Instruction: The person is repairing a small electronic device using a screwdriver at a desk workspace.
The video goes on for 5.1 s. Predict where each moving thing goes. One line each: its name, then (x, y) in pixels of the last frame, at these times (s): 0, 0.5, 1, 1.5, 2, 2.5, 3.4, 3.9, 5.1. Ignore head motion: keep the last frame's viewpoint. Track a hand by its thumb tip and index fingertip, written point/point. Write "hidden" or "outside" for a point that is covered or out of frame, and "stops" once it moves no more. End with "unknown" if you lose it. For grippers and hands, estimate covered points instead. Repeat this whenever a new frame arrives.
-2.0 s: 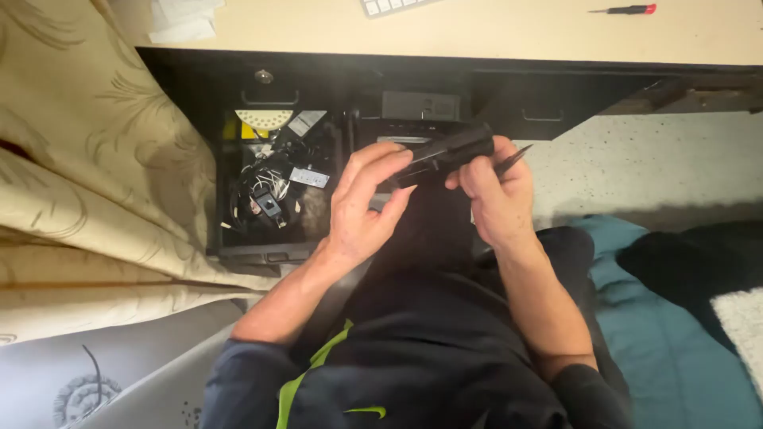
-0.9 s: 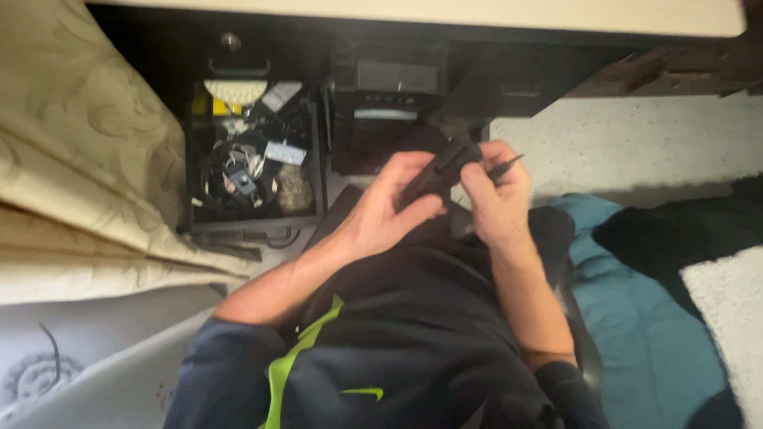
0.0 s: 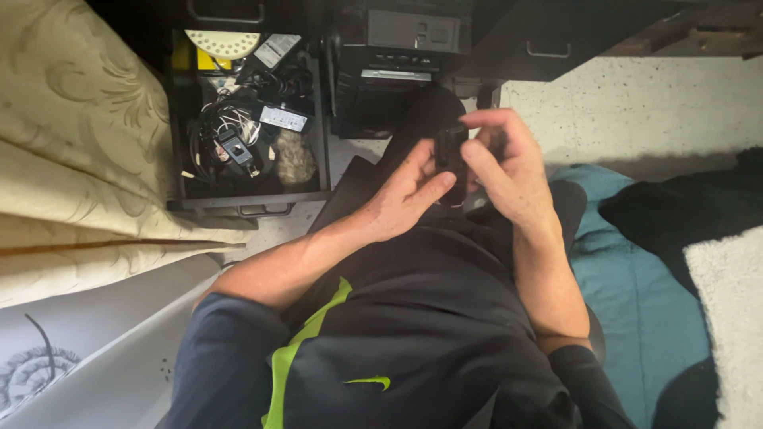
black rectangular electronic device: (451, 163) (442, 154) (433, 155) (420, 148) (402, 145) (399, 118) (389, 114) stops
black thread snips: (495, 143) (491, 145) outside outside outside stops
black screwdriver with red cap: outside outside outside outside outside outside (435, 162) (426, 161) (420, 153)
left hand: (451, 176)/(461, 150) (445, 170)/(450, 136) (433, 164)/(442, 148) (422, 152)/(430, 139) (404, 151)/(411, 148) (403, 128)/(409, 124) (394, 137)/(395, 110) (396, 136)/(395, 103) (400, 136)/(396, 103)
right hand: (463, 147)/(464, 126) (479, 154)/(478, 131) (503, 23)/outside outside outside outside (447, 158)/(457, 146) (434, 159)/(442, 146) (432, 154)/(442, 143)

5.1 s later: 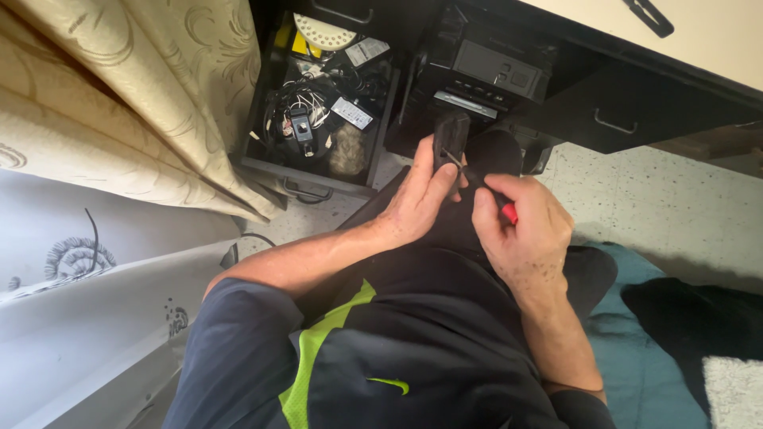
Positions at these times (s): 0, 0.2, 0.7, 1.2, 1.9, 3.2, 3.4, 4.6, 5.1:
right hand: (481, 190)/(495, 182) (480, 187)/(494, 176) (485, 180)/(501, 177) (481, 188)/(501, 179) (484, 184)/(503, 177) (482, 185)/(502, 172) (486, 189)/(503, 172) (484, 183)/(500, 170) (488, 185)/(507, 166)

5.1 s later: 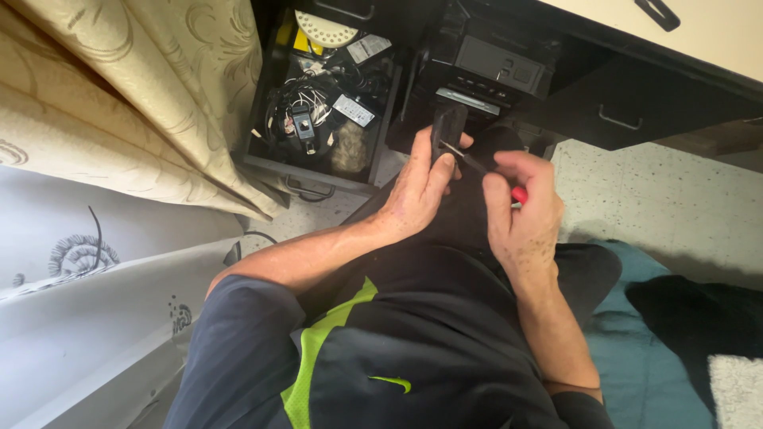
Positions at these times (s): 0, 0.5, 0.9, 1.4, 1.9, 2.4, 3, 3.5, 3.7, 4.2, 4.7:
black rectangular electronic device: (448, 135) (512, 99) (721, 30) (755, 14) (751, 10) (741, 13) (739, 16) (736, 18) (734, 17) stops
black screwdriver with red cap: (485, 172) (546, 141) (748, 78) outside (760, 59) (755, 56) (754, 58) (754, 59) (753, 59) (762, 65) (762, 67)
left hand: (450, 159)/(456, 131) (505, 122)/(514, 98) (705, 52)/(709, 31) (745, 22)/outside (742, 22)/outside (730, 23)/outside (727, 28)/(745, 1) (714, 33)/outside (713, 34)/outside (731, 28)/(740, 3) (734, 25)/(744, 11)
right hand: (487, 179)/(506, 159) (545, 151)/(562, 142) (756, 84)/outside outside (757, 65)/outside outside outside (757, 66)/outside (755, 68)/outside outside (762, 72)/outside

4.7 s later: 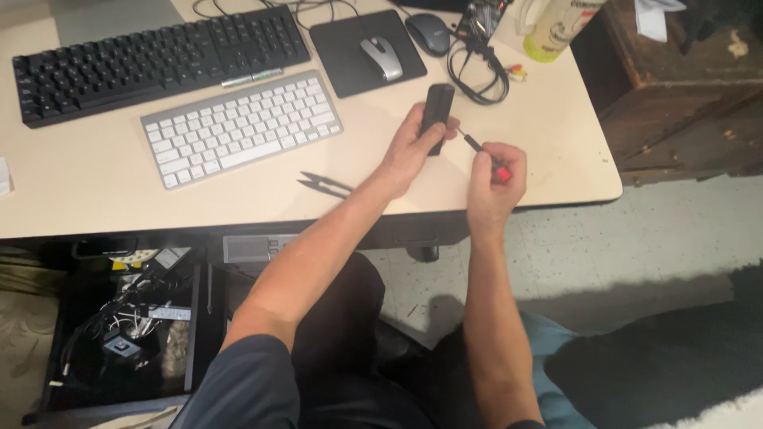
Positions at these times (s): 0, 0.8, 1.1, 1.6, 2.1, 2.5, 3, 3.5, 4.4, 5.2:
black screwdriver with red cap: (480, 150) (460, 147) (459, 146) (459, 145) (452, 146) (457, 141) (459, 138) (460, 136) (459, 144) (464, 139)
right hand: (483, 154)/(489, 148) (460, 153)/(467, 146) (460, 154)/(467, 145) (459, 151)/(469, 144) (456, 151)/(456, 146) (463, 146)/(474, 134) (470, 134)/(477, 129) (465, 136)/(485, 124) (451, 147)/(470, 128) (475, 140)/(484, 126)

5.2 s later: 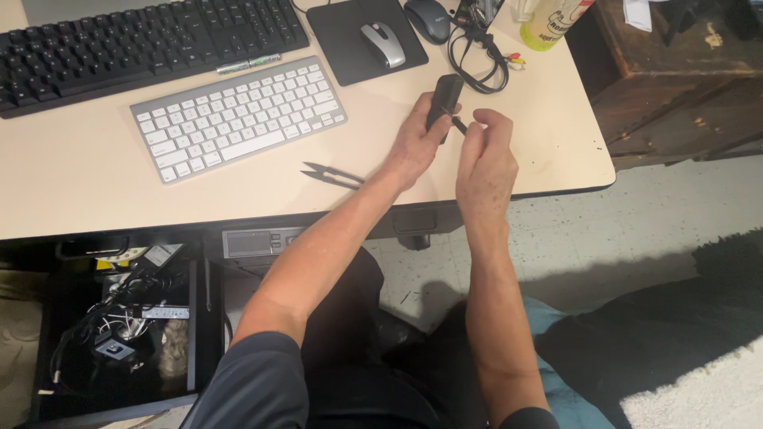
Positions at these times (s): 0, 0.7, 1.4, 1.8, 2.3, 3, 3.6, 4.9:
black screwdriver with red cap: (461, 127) (463, 130) (463, 128) (463, 130) (459, 135) (462, 150) (461, 156) (477, 160)
right hand: (473, 129)/(482, 114) (459, 134)/(483, 107) (475, 130)/(490, 109) (462, 134)/(485, 102) (454, 145)/(469, 120) (456, 161)/(467, 146) (454, 166)/(465, 150) (476, 170)/(487, 158)

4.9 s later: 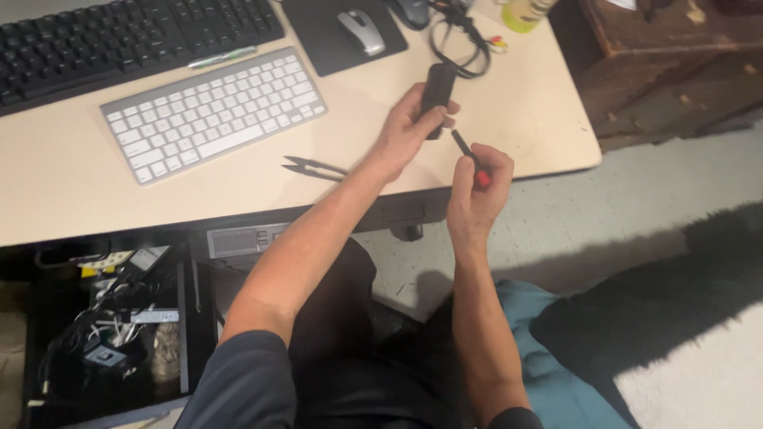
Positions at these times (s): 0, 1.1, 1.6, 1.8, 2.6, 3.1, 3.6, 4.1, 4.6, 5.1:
black rectangular electronic device: (436, 100) (431, 288) (426, 297) (418, 295) (356, 343) (353, 350) (353, 349) (348, 355) (348, 357) (341, 356)
black screwdriver with red cap: (467, 153) outside outside outside outside outside outside outside outside outside
left hand: (440, 112)/(444, 92) (432, 305)/(449, 289) (428, 312)/(441, 296) (420, 314)/(429, 291) (358, 367)/(367, 337) (354, 375)/(364, 342) (354, 370)/(362, 341) (348, 378)/(356, 346) (349, 382)/(356, 343) (355, 372)/(348, 339)
right hand: (466, 162)/(477, 150) outside outside outside outside/(400, 428) outside/(389, 421) outside outside outside (355, 428)/outside

